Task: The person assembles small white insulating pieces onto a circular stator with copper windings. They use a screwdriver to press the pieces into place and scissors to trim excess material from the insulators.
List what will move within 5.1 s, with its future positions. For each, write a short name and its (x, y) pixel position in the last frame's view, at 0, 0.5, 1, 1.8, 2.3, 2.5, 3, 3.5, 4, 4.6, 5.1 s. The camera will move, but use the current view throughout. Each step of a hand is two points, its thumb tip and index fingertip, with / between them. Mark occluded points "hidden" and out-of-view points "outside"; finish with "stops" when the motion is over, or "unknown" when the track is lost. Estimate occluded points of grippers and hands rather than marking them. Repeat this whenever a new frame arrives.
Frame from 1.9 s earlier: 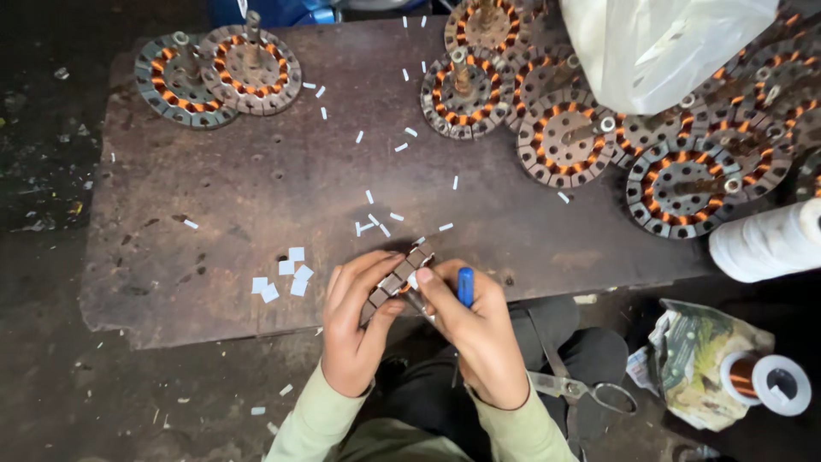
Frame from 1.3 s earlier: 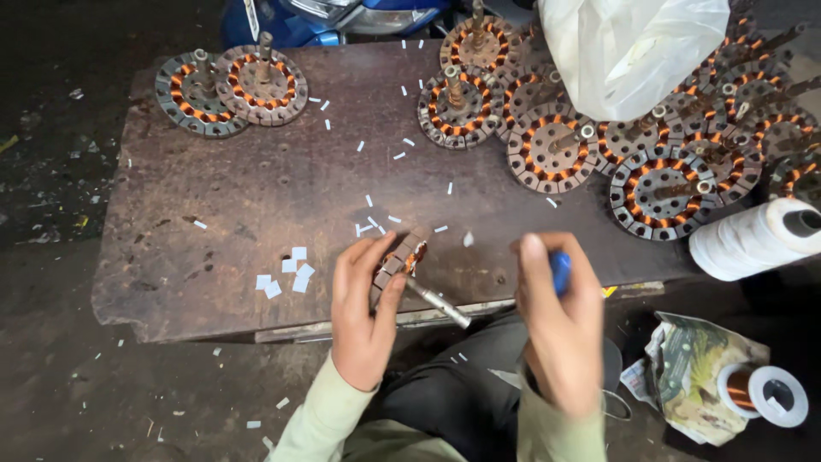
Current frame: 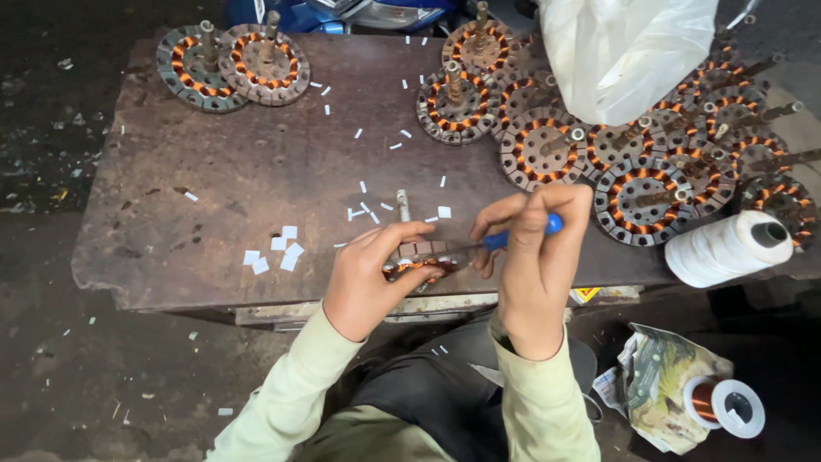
copper-wound stator with white insulators: (418, 259) (398, 258) (399, 245) (391, 257) (392, 246) (393, 241) (391, 213) (414, 183) (414, 172) (412, 164) (415, 142)
blue-handled screwdriver: (495, 241) (439, 223) (456, 248) (472, 243) (364, 240) (313, 270) (494, 180) (484, 157) (465, 161) (459, 156) (459, 128)
left hand: (436, 271)/(427, 230) (411, 266)/(404, 232) (411, 259)/(401, 233) (404, 273)/(391, 247) (395, 250)/(388, 229) (378, 254)/(380, 239) (393, 227)/(384, 204) (413, 197)/(404, 175) (412, 186)/(405, 165) (410, 172)/(404, 154) (416, 146)/(408, 127)
right hand: (534, 208)/(530, 213) (421, 203)/(441, 197) (470, 233)/(487, 228) (495, 227)/(516, 221) (361, 267)/(348, 245) (313, 265)/(308, 248) (525, 158)/(542, 160) (497, 153)/(518, 155) (477, 162)/(497, 163) (473, 151)/(486, 156) (474, 129)/(485, 131)

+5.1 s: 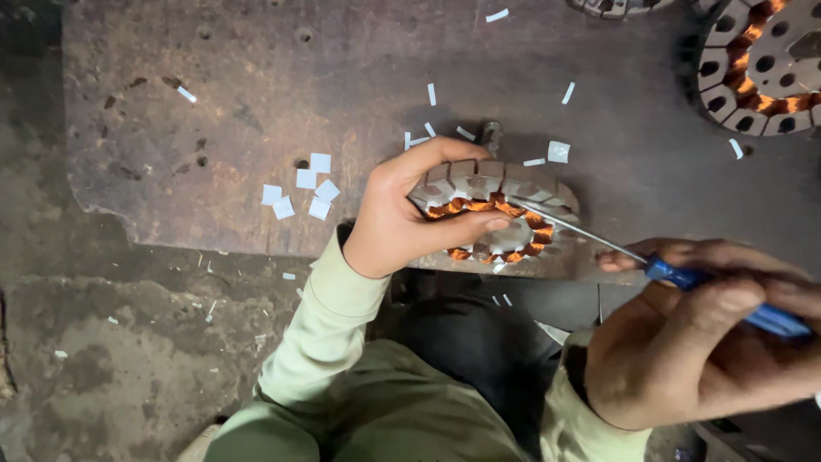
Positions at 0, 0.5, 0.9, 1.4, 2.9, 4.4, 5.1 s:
copper-wound stator with white insulators: (495, 212) (447, 219) (502, 269) outside outside outside outside
blue-handled screwdriver: (658, 268) (681, 305) (698, 334) (657, 217) (591, 213) stops
left hand: (495, 223)/(483, 161) (467, 227)/(450, 177) (476, 275)/(520, 267) outside/(645, 407) outside/(457, 458) outside outside
right hand: (720, 293)/(756, 288) (705, 332)/(733, 325) (813, 423)/outside (792, 376)/(814, 373) outside/(503, 453) outside outside

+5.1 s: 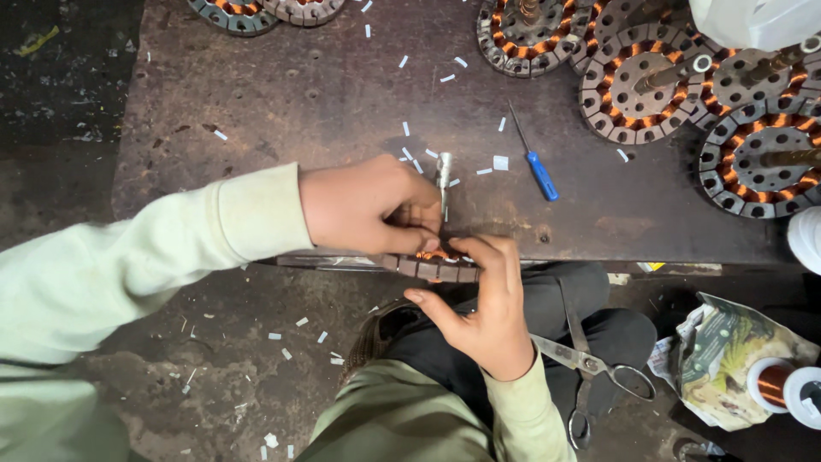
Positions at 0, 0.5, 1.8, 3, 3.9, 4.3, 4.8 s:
copper-wound stator with white insulators: (432, 264) (440, 255) (449, 245) (466, 274) (432, 235) (449, 221) (453, 224)
white insulating square: (323, 175) (323, 175) (323, 175) hidden (480, 168) (488, 214) (477, 237)
left hand: (428, 249)/(419, 244) (441, 243)/(432, 237) (431, 250)/(433, 232) (320, 231)/(327, 217) (437, 224)/(444, 182) (450, 235)/(452, 194) (457, 237)/(466, 202)
right hand: (411, 293)/(459, 241) (423, 280)/(475, 235) (427, 259)/(482, 214) (448, 302)/(465, 278) (484, 219)/(477, 207) (514, 244)/(512, 231) (501, 253)/(492, 242)

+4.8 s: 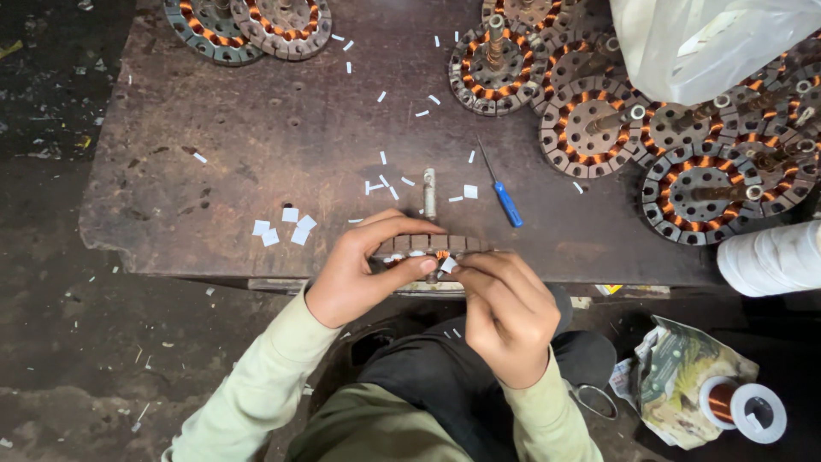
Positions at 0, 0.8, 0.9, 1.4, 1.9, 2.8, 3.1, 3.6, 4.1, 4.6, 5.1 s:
copper-wound stator with white insulators: (427, 253) (432, 259) (435, 258) (421, 285) (416, 305) (419, 295) (383, 207) (276, 80) (286, 70) stops
dark copper-wound stator: (496, 71) (496, 71) (496, 71) (496, 71) (496, 71) (496, 71) (496, 71) (496, 71) (495, 82) (467, 218) (427, 244)
white insulating square: (448, 264) (422, 270) (422, 272) (423, 284) (414, 293) hidden hidden hidden hidden hidden hidden
left hand: (431, 265)/(439, 233) (410, 283)/(420, 244) (404, 302)/(415, 247) (414, 307)/(414, 273) (398, 313)/(404, 282) (421, 245)/(435, 254) (357, 196)/(351, 198) (295, 52)/(265, 50) (545, 86)/(517, 29) (485, 152)/(495, 190) (390, 182)/(417, 212)
right hand: (471, 281)/(463, 270) (431, 309)/(419, 277) (429, 305)/(418, 272) (421, 311)/(440, 271) (404, 315)/(430, 273) (395, 346)/(432, 299) (407, 364)/(479, 339) (469, 369)/(527, 338) (474, 396)/(513, 368) (536, 392)/(595, 342) (460, 250)/(465, 222)

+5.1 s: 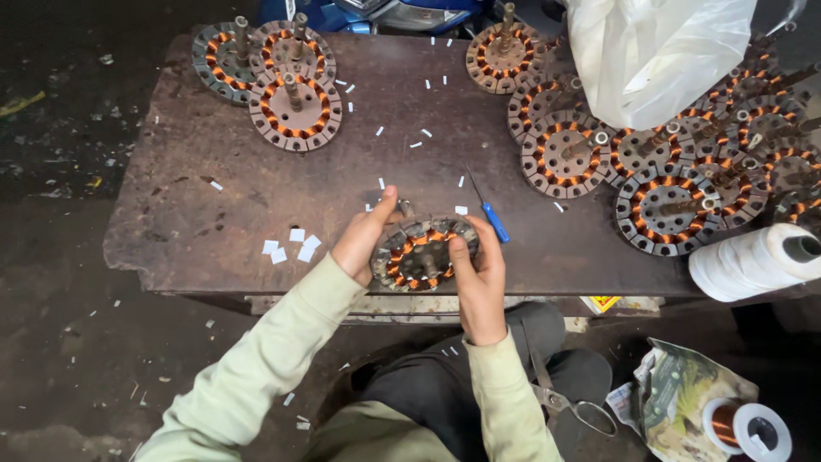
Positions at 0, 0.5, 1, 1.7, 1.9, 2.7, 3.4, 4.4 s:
dark copper-wound stator: (425, 253) (411, 214) (410, 216) (412, 227) (416, 220) (392, 202) (438, 227) (444, 212)
white insulating square: (305, 254) (305, 254) (305, 254) (313, 241) (316, 237) (410, 219) (456, 253) (459, 242)
left hand: (391, 187)/(415, 216) (395, 190)/(391, 170) (394, 201)/(390, 189) (307, 217)/(302, 203) (314, 235)/(304, 222) (380, 187)/(366, 157) (439, 246)/(441, 209) (453, 231)/(446, 208)
right hand: (454, 239)/(457, 217) (427, 197)/(433, 178) (423, 207)/(424, 196) (434, 217)/(435, 205) (450, 222)/(468, 197) (413, 200)/(414, 194) (474, 247)/(468, 232) (484, 231)/(473, 218)

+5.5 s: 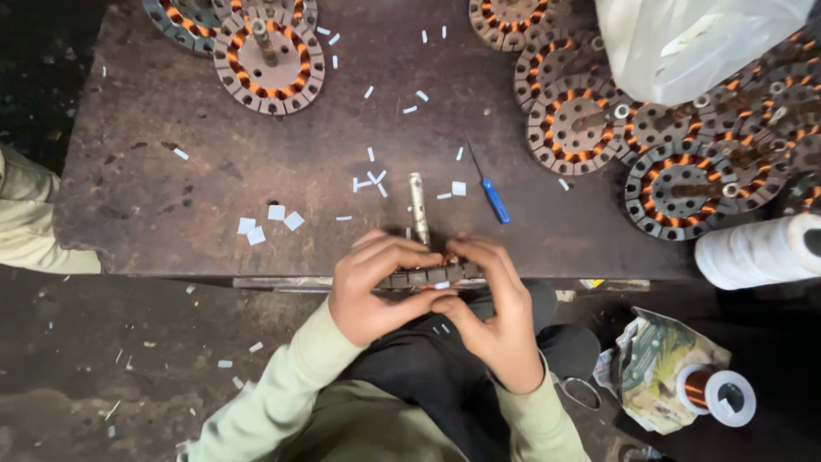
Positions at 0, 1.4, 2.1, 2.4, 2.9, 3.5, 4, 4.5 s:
dark copper-wound stator: (430, 273) (419, 201) (419, 206) (407, 201) (427, 222) (464, 229) (468, 226) (460, 243)
white insulating square: (293, 221) hidden (382, 212) (430, 180) (452, 234) (476, 247) (482, 238) (479, 244)
left hand: (438, 298)/(431, 259) (287, 208)/(296, 188) (373, 202)/(386, 188) (403, 192)/(406, 167) (433, 241)/(442, 210) (462, 249)/(465, 221) (471, 246)/(473, 218) (466, 262)/(472, 223)
right hand: (437, 297)/(458, 246) (419, 196)/(444, 161) (402, 241)/(384, 210) (444, 190)/(447, 183) (469, 246)/(466, 231) (495, 264)/(491, 250) (500, 265)/(491, 242) (485, 279)/(475, 255)

